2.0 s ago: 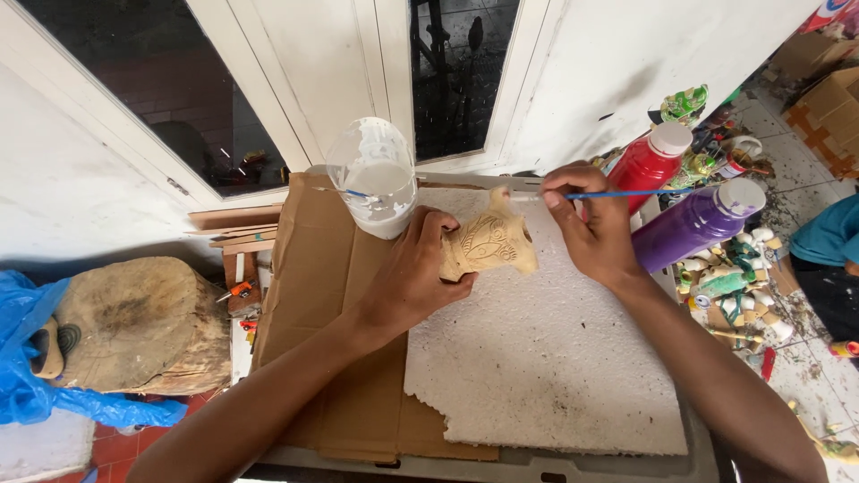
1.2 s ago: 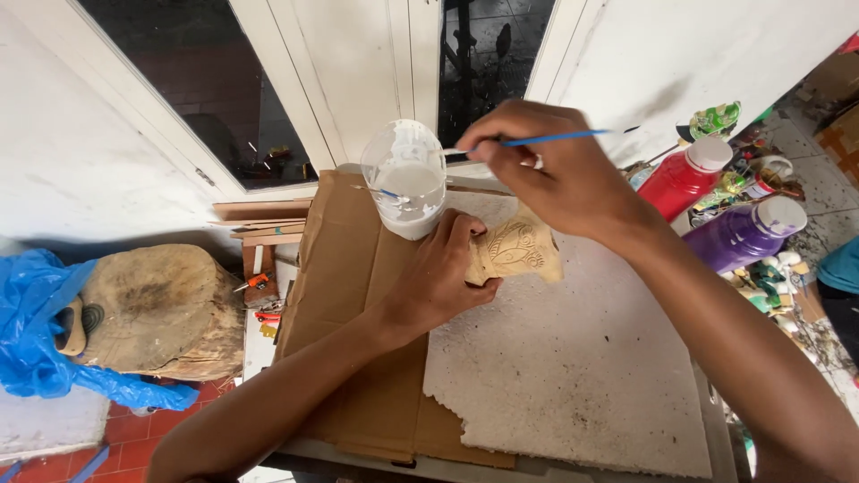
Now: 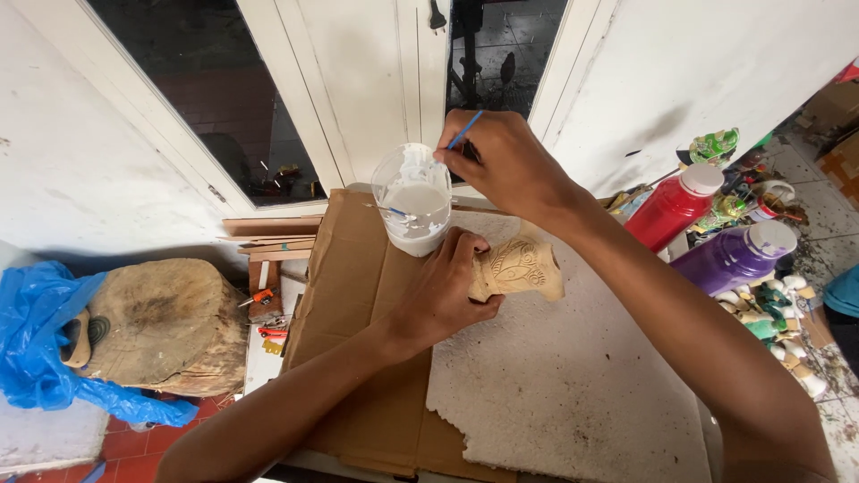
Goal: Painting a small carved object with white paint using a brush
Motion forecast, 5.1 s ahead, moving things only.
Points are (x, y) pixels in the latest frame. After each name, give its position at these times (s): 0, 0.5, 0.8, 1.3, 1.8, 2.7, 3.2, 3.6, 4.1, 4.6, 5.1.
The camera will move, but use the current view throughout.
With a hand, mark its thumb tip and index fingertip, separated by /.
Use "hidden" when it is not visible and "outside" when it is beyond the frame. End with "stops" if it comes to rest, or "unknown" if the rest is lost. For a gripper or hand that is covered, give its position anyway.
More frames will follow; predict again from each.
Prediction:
blue-handled paintbrush: (455, 141) (581, 181) (614, 211) (630, 225) (622, 225) (641, 222) (641, 221) (626, 226) (616, 227) (641, 225) (644, 227)
right hand: (442, 156)/(446, 151) (575, 175)/(556, 175) (590, 209)/(594, 204) (590, 216)/(588, 215) (581, 217)/(578, 216) (599, 222)/(600, 223) (595, 217)/(594, 217) (586, 215)/(584, 215) (578, 220)/(575, 220) (598, 226)/(596, 227) (598, 221)/(596, 222)

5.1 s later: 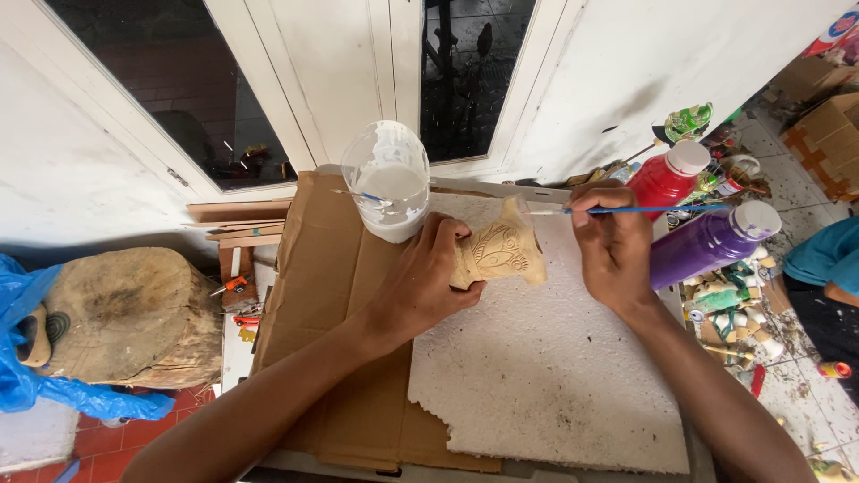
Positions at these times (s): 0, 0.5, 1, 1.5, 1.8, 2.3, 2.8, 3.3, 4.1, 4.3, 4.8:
blue-handled paintbrush: (628, 209) (627, 206) (630, 206) (612, 207) (635, 204) (628, 195) (612, 197) (622, 195) (627, 193) (621, 194) (626, 199)

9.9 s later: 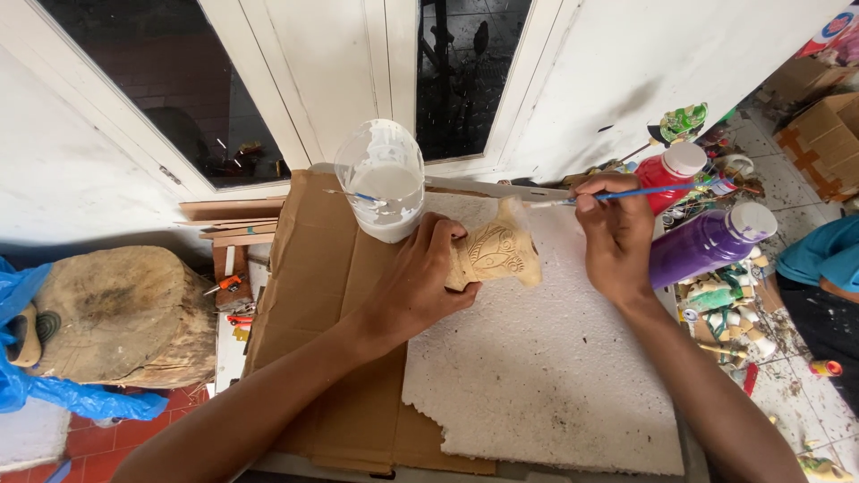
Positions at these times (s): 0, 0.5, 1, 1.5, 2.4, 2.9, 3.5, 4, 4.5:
blue-handled paintbrush: (625, 195) (608, 198) (617, 197) (609, 199) (622, 202) (616, 200) (617, 202) (619, 202) (611, 210)
right hand: (583, 192)/(582, 189) (567, 196)/(563, 194) (576, 197)/(575, 197) (567, 197)/(564, 197) (578, 198)/(578, 198) (571, 202)/(571, 202) (576, 196)/(574, 196) (573, 200)/(570, 199) (565, 199)/(563, 200)

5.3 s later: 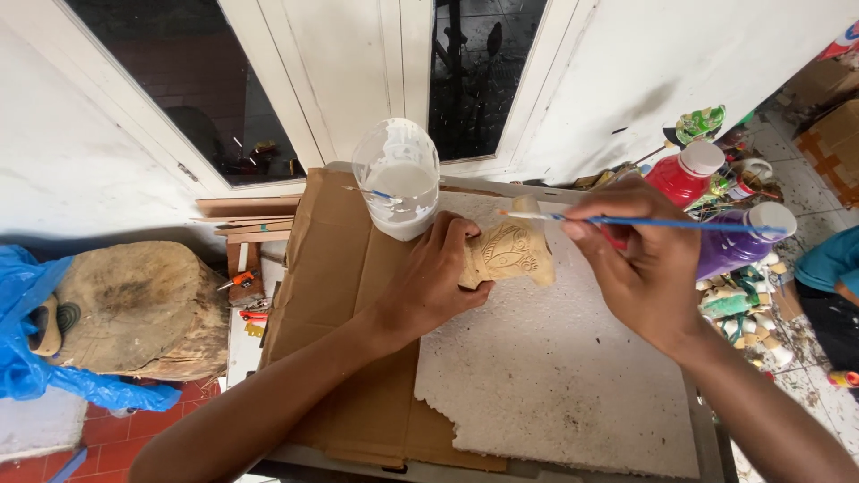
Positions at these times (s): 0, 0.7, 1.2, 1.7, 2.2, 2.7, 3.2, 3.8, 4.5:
blue-handled paintbrush: (642, 221) (406, 129) (409, 130) (492, 115) (620, 206) (616, 216) stops
right hand: (563, 215)/(571, 212) (415, 136)/(420, 141) (413, 149)/(422, 139) (461, 121)/(463, 130) (592, 196)/(599, 193) (585, 203)/(595, 201) (580, 206)/(592, 206) (580, 207)/(595, 208) (579, 207)/(583, 204)

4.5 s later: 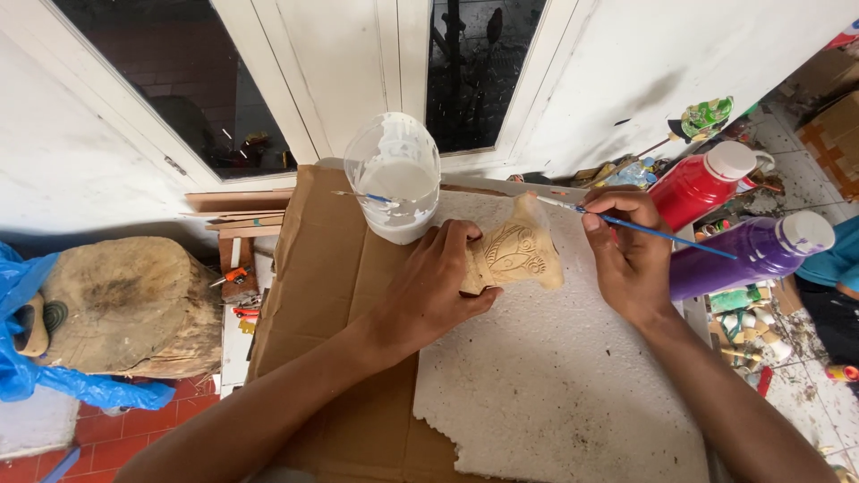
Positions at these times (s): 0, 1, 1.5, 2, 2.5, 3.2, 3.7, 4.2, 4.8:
blue-handled paintbrush: (634, 225) (638, 213) (650, 212) (656, 213) (660, 216) (668, 219) (661, 219) (630, 219) (662, 218)
right hand: (591, 210)/(596, 207) (597, 206)/(596, 205) (606, 207)/(605, 207) (613, 212)/(612, 211) (619, 216)/(619, 215) (624, 215)/(626, 214) (613, 218)/(615, 219) (589, 209)/(591, 206) (624, 213)/(620, 215)

